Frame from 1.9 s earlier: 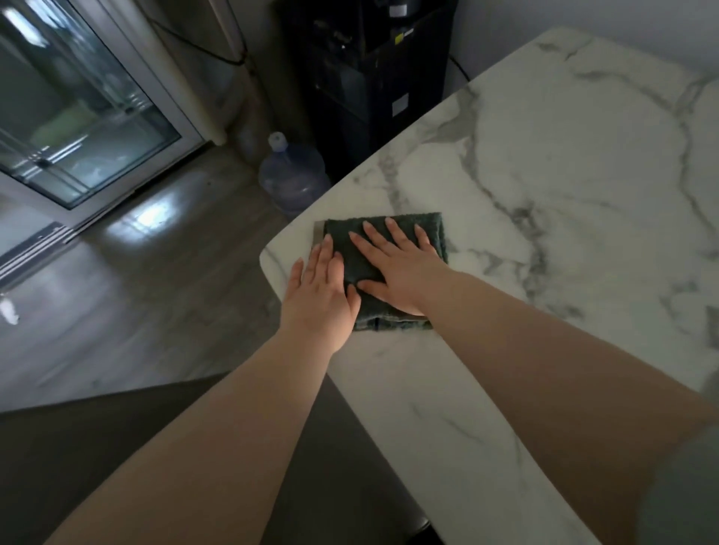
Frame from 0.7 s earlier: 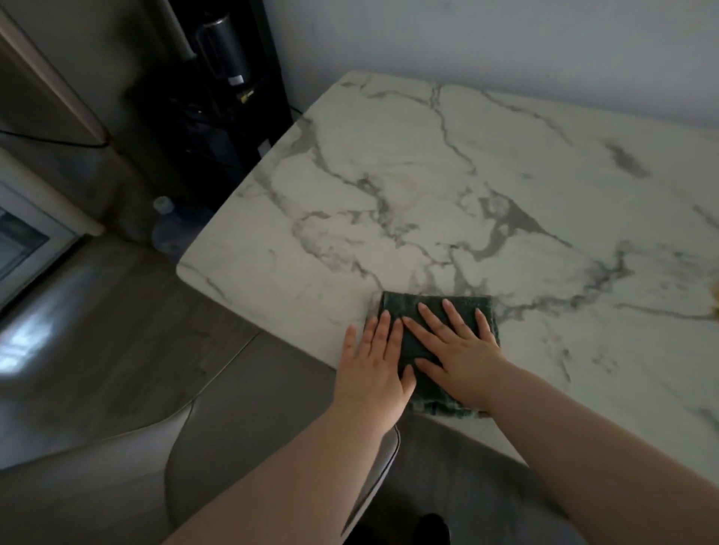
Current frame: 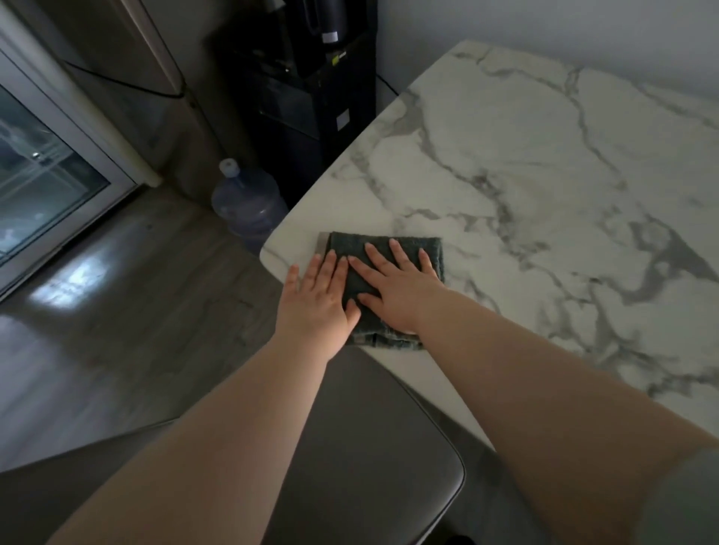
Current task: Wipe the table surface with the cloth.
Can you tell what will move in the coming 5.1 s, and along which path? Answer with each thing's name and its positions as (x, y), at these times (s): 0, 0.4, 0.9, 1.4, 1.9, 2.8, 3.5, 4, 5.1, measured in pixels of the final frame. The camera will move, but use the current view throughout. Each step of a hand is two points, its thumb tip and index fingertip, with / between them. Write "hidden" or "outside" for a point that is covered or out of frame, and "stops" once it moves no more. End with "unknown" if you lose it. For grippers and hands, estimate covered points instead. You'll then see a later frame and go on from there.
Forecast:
folded dark green cloth: (380, 289) (384, 286) (543, 376) (481, 286) (654, 351) (340, 260) (581, 416) outside outside
left hand: (355, 295)/(342, 251) (368, 290)/(354, 247) (530, 379)/(508, 320) (471, 289)/(453, 244) (646, 343)/(638, 291) (321, 266)/(306, 227) (585, 427)/(551, 358) outside outside/(714, 515)
right hand: (358, 290)/(352, 251) (367, 288)/(364, 247) (524, 371)/(522, 322) (470, 284)/(465, 245) (641, 343)/(648, 299) (318, 261)/(314, 226) (570, 415)/(562, 360) outside outside

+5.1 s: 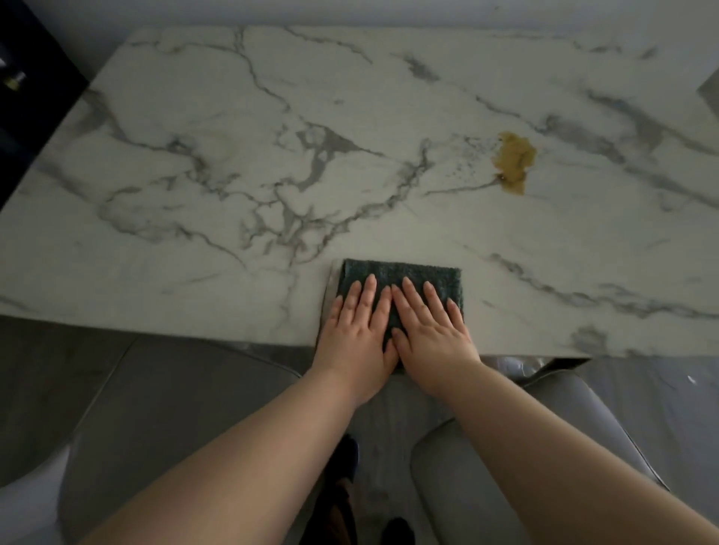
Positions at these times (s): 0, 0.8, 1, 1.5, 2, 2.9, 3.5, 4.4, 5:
folded dark green cloth: (394, 318) (382, 288) (388, 320) (324, 312) (380, 290) (475, 285) (497, 162) (473, 211) (489, 128)
left hand: (393, 337)/(379, 297) (376, 289)/(367, 251) (389, 329)/(376, 287) (326, 323)/(313, 285) (370, 293)/(369, 253) (477, 278)/(474, 241) (498, 158)/(499, 129) (465, 220)/(453, 209) (488, 121)/(488, 100)
right hand: (392, 325)/(396, 281) (381, 287)/(377, 248) (390, 324)/(384, 281) (325, 315)/(320, 275) (371, 286)/(376, 248) (481, 281)/(486, 242) (504, 157)/(510, 128) (476, 207)/(477, 184) (493, 121)/(496, 100)

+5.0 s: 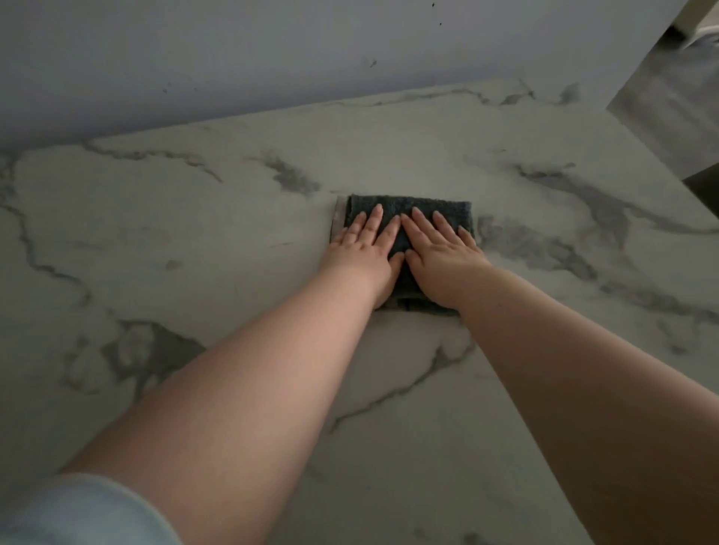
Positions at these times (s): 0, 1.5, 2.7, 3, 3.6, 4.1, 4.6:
folded dark green cloth: (404, 253) (452, 235) (283, 324) (278, 266) (311, 345) (448, 435) (484, 219)
left hand: (400, 248)/(393, 211) (449, 227)/(442, 190) (276, 333)/(258, 279) (274, 264)/(258, 227) (305, 357)/(289, 300) (452, 470)/(422, 416) (484, 214)/(478, 176)
right hand: (407, 248)/(404, 211) (456, 230)/(457, 194) (284, 333)/(279, 297) (274, 260)/(268, 223) (312, 354)/(307, 307) (461, 465)/(450, 411) (490, 215)/(490, 179)

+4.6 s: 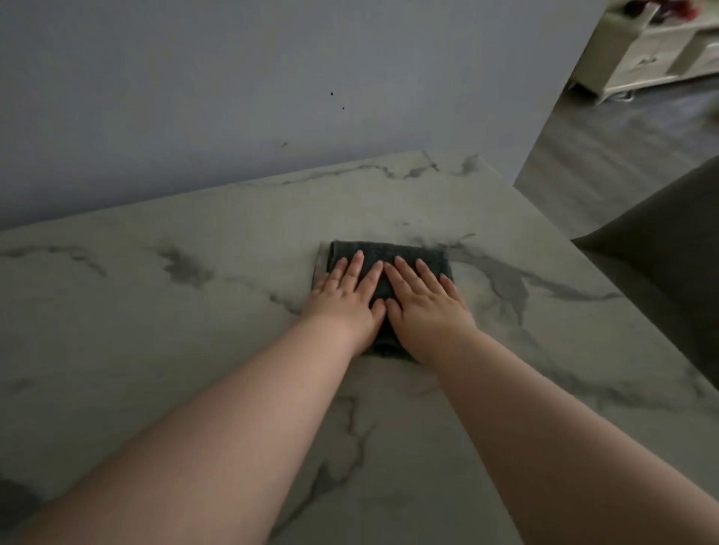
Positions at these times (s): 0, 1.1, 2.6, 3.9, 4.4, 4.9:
folded dark green cloth: (384, 299) (508, 341) outside (563, 410) outside outside
left hand: (383, 294)/(377, 255) (500, 335)/(510, 292) outside/(430, 477) (563, 416)/(559, 356) outside outside
right hand: (387, 296)/(387, 258) (504, 336)/(523, 297) outside/(439, 481) (567, 421)/(573, 366) outside outside

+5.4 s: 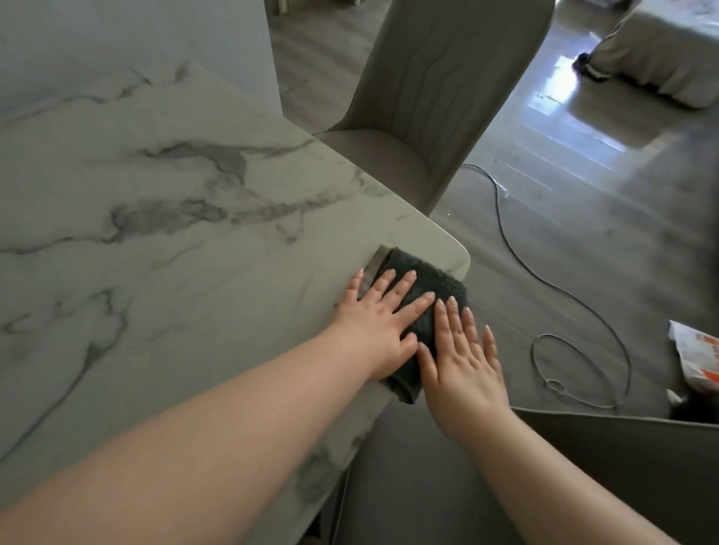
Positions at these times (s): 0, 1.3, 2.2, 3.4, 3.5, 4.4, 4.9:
folded dark green cloth: (411, 319) (333, 395) (410, 255) outside outside outside outside
left hand: (419, 328)/(434, 283) (322, 401)/(330, 346) (406, 248)/(401, 213) outside outside outside outside
right hand: (424, 338)/(443, 297) (323, 409)/(347, 354) (412, 251)/(414, 215) outside outside outside outside

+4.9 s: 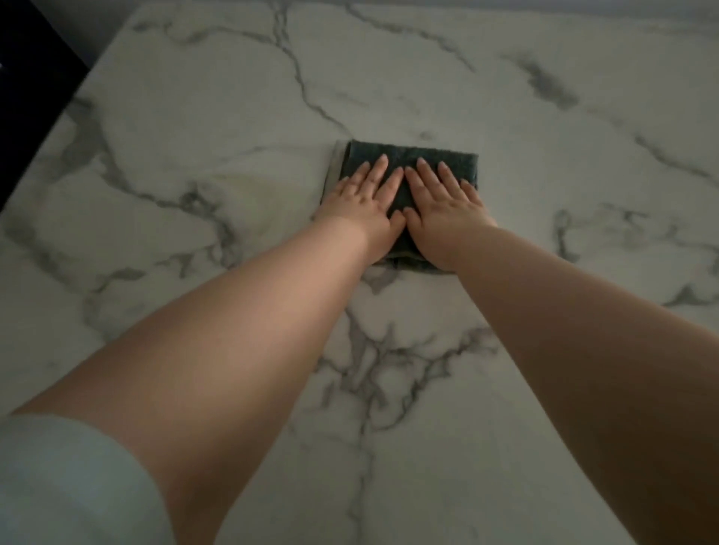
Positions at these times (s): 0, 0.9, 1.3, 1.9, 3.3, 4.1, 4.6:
folded dark green cloth: (404, 205) outside (292, 516) outside (442, 226) (438, 168) (343, 314)
left hand: (399, 207)/(394, 163) outside/(558, 541) outside/(280, 476) outside (447, 229)/(440, 183) (435, 172)/(431, 131) (338, 342)/(325, 297)
right hand: (405, 206)/(410, 166) outside outside/(293, 461) outside (453, 217)/(455, 176) (442, 164)/(445, 127) (340, 309)/(350, 297)

